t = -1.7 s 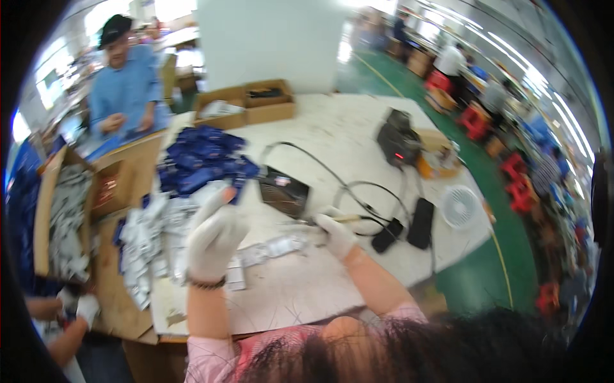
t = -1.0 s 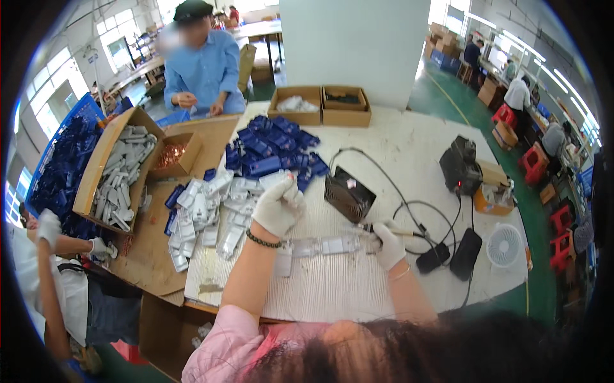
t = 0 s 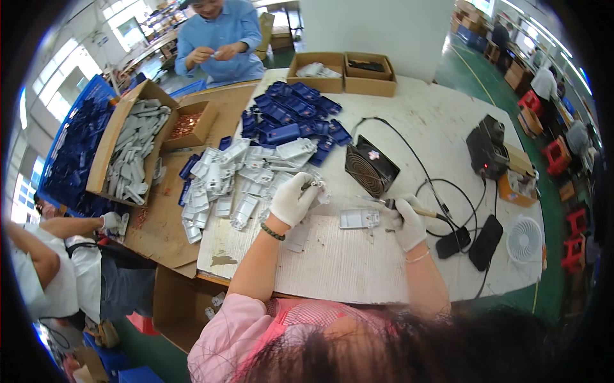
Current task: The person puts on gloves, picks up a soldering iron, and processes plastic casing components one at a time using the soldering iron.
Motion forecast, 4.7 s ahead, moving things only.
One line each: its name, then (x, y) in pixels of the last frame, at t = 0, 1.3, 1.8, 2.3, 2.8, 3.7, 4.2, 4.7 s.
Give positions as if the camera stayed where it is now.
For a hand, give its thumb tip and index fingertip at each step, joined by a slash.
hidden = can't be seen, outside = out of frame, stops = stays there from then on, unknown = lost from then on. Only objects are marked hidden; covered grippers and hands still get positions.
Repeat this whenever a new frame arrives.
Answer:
soldering iron: (405, 207) (396, 214) (395, 215) (395, 216) (403, 211) (396, 211) stops
white plastic casing: (315, 189) (345, 213) (344, 213) (345, 212) (334, 242) stops
white plastic casing: (308, 183) (308, 183) (308, 183) (308, 183) (310, 182) (343, 205) stops
left hand: (317, 189)/(314, 186) (333, 206)/(333, 204) (333, 206)/(333, 203) (334, 206)/(333, 203) (316, 196)/(312, 190) (334, 217)/(337, 212) stops
right hand: (401, 202)/(398, 205) (388, 210)/(385, 211) (387, 212)/(384, 213) (385, 214)/(383, 214) (397, 205)/(395, 207) (388, 208)/(387, 208) (389, 209)/(388, 208) (385, 211)/(383, 209)

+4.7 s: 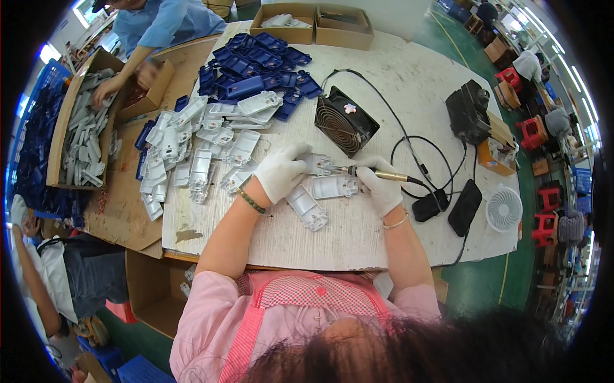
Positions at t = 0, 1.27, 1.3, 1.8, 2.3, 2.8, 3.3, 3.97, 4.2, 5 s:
soldering iron: (369, 172) (381, 169) (381, 169) (384, 170) (375, 173) (375, 175) (374, 175) (380, 171) stops
white plastic casing: (267, 201) (267, 201) (267, 201) (267, 201) (267, 201) (267, 201) (267, 201) (267, 201) (268, 204) (289, 180)
white plastic casing: (315, 165) (335, 174) stops
white plastic casing: (243, 147) (257, 151) (257, 152) (301, 163) (317, 172) (317, 171) (315, 172) (303, 181) stops
left hand: (303, 175)/(304, 171) (249, 140)/(240, 138) (250, 139)/(241, 137) (286, 157)/(293, 138) (300, 162)/(291, 161) (300, 162)/(292, 161) (300, 162)/(293, 162) (271, 184)/(275, 170) (271, 185)/(274, 175) (281, 176)/(295, 166)
right hand: (361, 171)/(358, 169) (375, 164)/(372, 165) (375, 164)/(372, 165) (379, 162)/(375, 164) (365, 168)/(362, 168) (364, 170)/(360, 171) (361, 173)/(358, 173) (372, 165)/(370, 168) stops

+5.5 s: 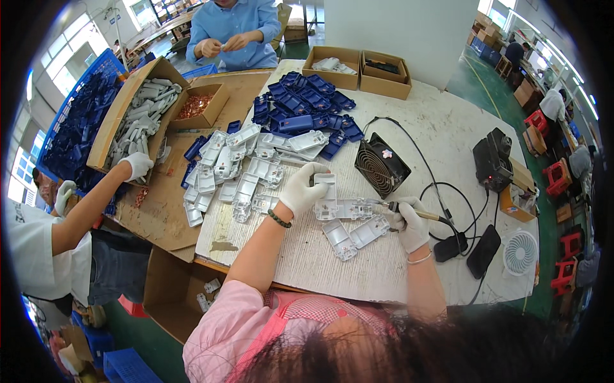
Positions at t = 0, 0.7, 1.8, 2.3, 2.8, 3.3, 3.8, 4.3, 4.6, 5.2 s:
white plastic casing: (325, 195) (352, 206) hidden (344, 248) stops
white plastic casing: hidden hidden hidden hidden (302, 162) (338, 187) (347, 208) stops
white plastic casing: (307, 142) (307, 142) (307, 142) (307, 142) (318, 157) (329, 163) stops
left hand: (320, 188)/(327, 172) (334, 195)/(328, 191) unknown
right hand: (403, 205)/(400, 205) (395, 210)/(391, 209) (394, 213)/(389, 213) (403, 207)/(399, 208) (403, 205)/(400, 207) (405, 204)/(401, 206) (394, 208)/(394, 209) (393, 211)/(390, 211) stops

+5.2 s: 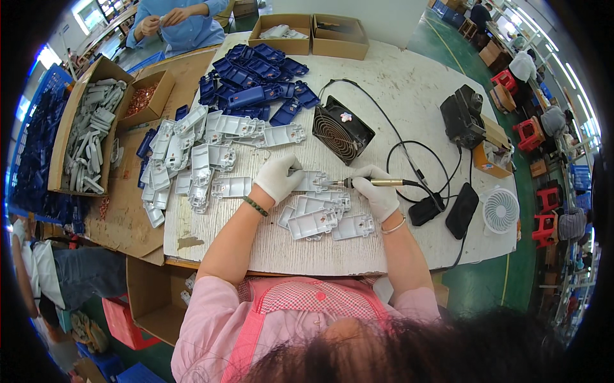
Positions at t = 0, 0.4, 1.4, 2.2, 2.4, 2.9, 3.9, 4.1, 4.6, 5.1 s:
soldering iron: (368, 183) (374, 178) (378, 174) (368, 180) (368, 181) (367, 183) (373, 177) (376, 175) (372, 175) (371, 176)
white plastic casing: (283, 135) (287, 134) (297, 164) (308, 180) (309, 180) (310, 180) (316, 198) stops
white plastic casing: (238, 125) (238, 125) (238, 125) (238, 125) (238, 125) (238, 125) (249, 132) (274, 139) (314, 171) (315, 172)
left hand: (302, 174)/(297, 172) (290, 155)/(287, 145) (286, 159)/(289, 152) (298, 173)/(301, 171) unknown
right hand: (356, 181)/(354, 181) (365, 173)/(363, 176) (372, 168)/(368, 169) (358, 178)/(355, 178) (358, 178)/(354, 178) (356, 180)/(353, 181) (366, 172)/(363, 173) (370, 170)/(366, 171) (364, 171)/(362, 172) (360, 173)/(359, 175)

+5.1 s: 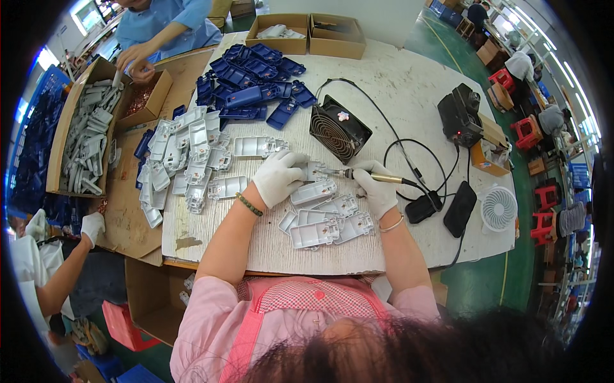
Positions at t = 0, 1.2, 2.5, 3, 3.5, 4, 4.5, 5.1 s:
white plastic casing: (312, 171) (302, 180) (302, 180) (302, 180) (302, 180) (302, 180) (302, 180) hidden
white plastic casing: (259, 146) (268, 147) (314, 172) (312, 172) (312, 172) (311, 173) (302, 173) (302, 173)
white plastic casing: hidden hidden (255, 137) (255, 137) (255, 137) (255, 137) (260, 138) (308, 169)
left hand: (299, 183)/(302, 180) (250, 152)/(260, 131) (301, 184)/(298, 177) (300, 187)/(296, 182) (302, 188)/(296, 183) (302, 187)/(297, 183) (257, 150)/(248, 143) (298, 184)/(289, 176)

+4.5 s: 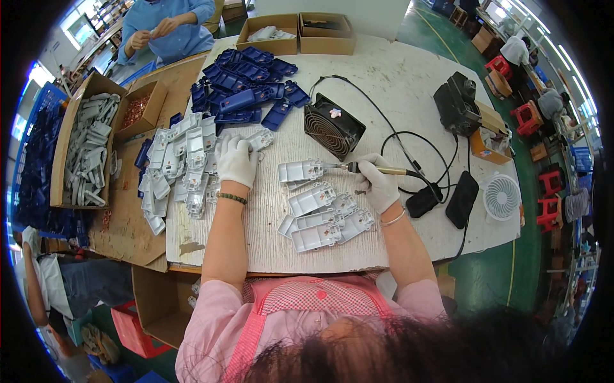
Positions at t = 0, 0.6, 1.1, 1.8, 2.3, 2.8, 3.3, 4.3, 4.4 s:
white plastic casing: (257, 141) (306, 169) (308, 169) (308, 172) (317, 198) stops
white plastic casing: hidden hidden hidden (251, 149) (259, 145) (268, 146) (310, 171) stops
left hand: (255, 152)/(246, 146) (297, 184)/(288, 177) (298, 185)/(286, 178) (297, 186)/(286, 179) (256, 149)/(250, 133) (256, 142)/(256, 127) (296, 164)/(290, 163) stops
right hand: (364, 163)/(360, 167) (364, 164)/(361, 166) (358, 167)/(355, 167) (356, 169)/(354, 170) (365, 163)/(362, 165) (366, 163)/(363, 165) (358, 167)/(355, 168) (354, 171)/(352, 170) (354, 171)/(352, 170)

